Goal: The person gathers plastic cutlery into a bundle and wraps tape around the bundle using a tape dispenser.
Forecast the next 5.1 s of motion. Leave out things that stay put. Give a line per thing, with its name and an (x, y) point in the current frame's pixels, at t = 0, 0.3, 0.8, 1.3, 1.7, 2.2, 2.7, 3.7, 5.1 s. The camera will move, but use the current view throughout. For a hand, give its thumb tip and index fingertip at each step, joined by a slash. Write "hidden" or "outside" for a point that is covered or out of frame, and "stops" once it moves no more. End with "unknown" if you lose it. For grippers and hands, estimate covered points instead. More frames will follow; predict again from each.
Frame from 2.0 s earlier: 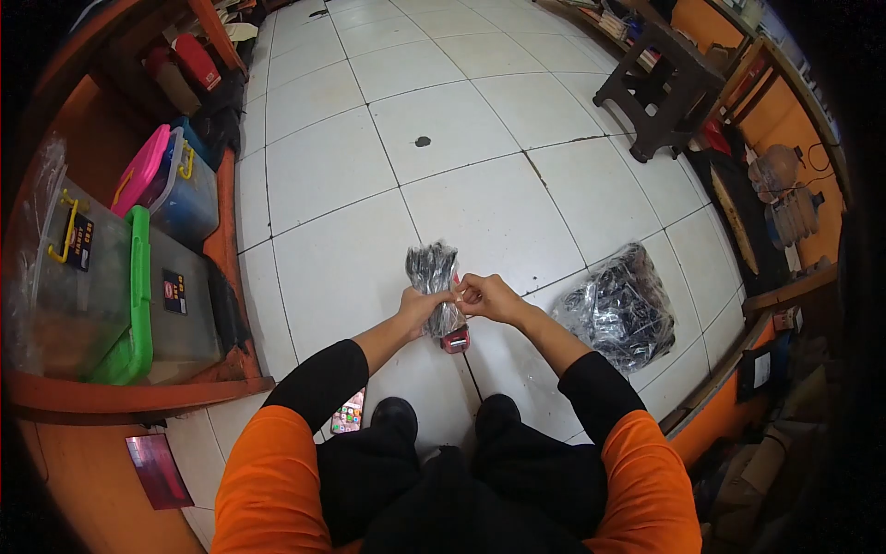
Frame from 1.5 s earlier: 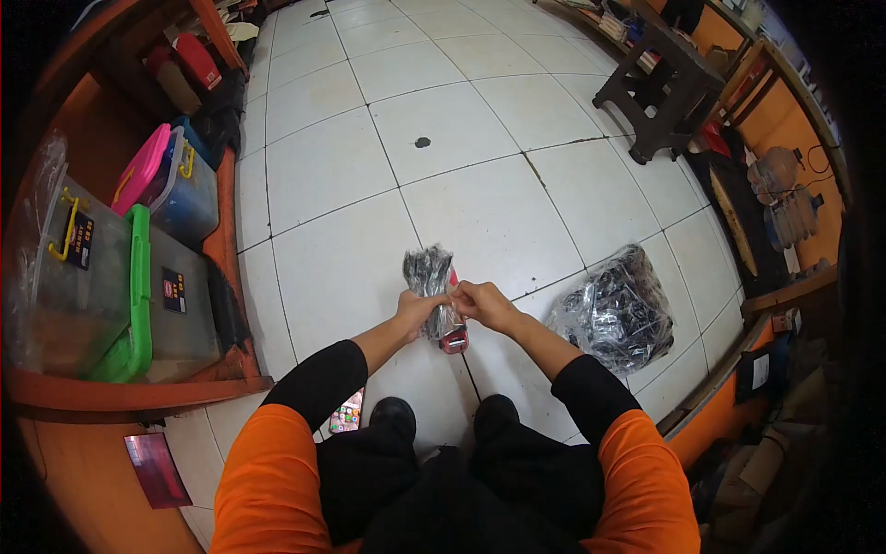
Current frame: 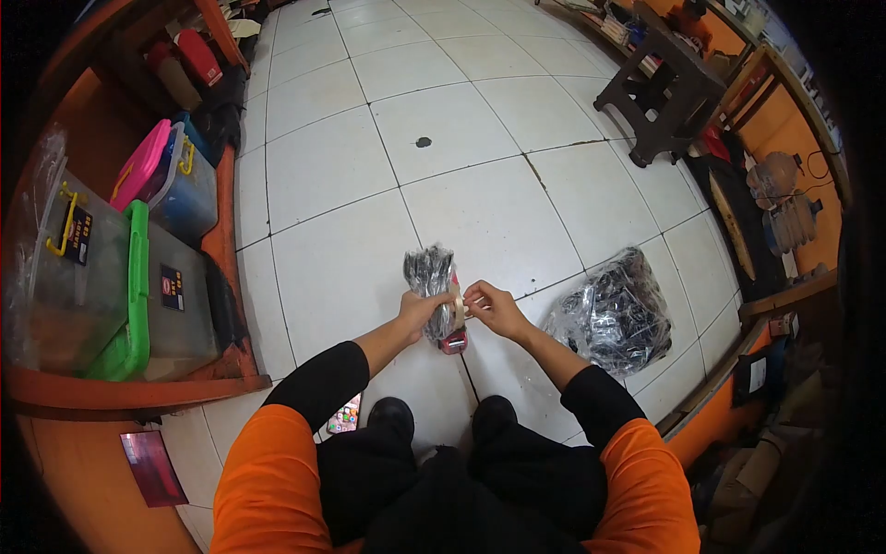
left hand: (452, 296)/(449, 295) (455, 302)/(454, 298) (456, 313)/(454, 301) stops

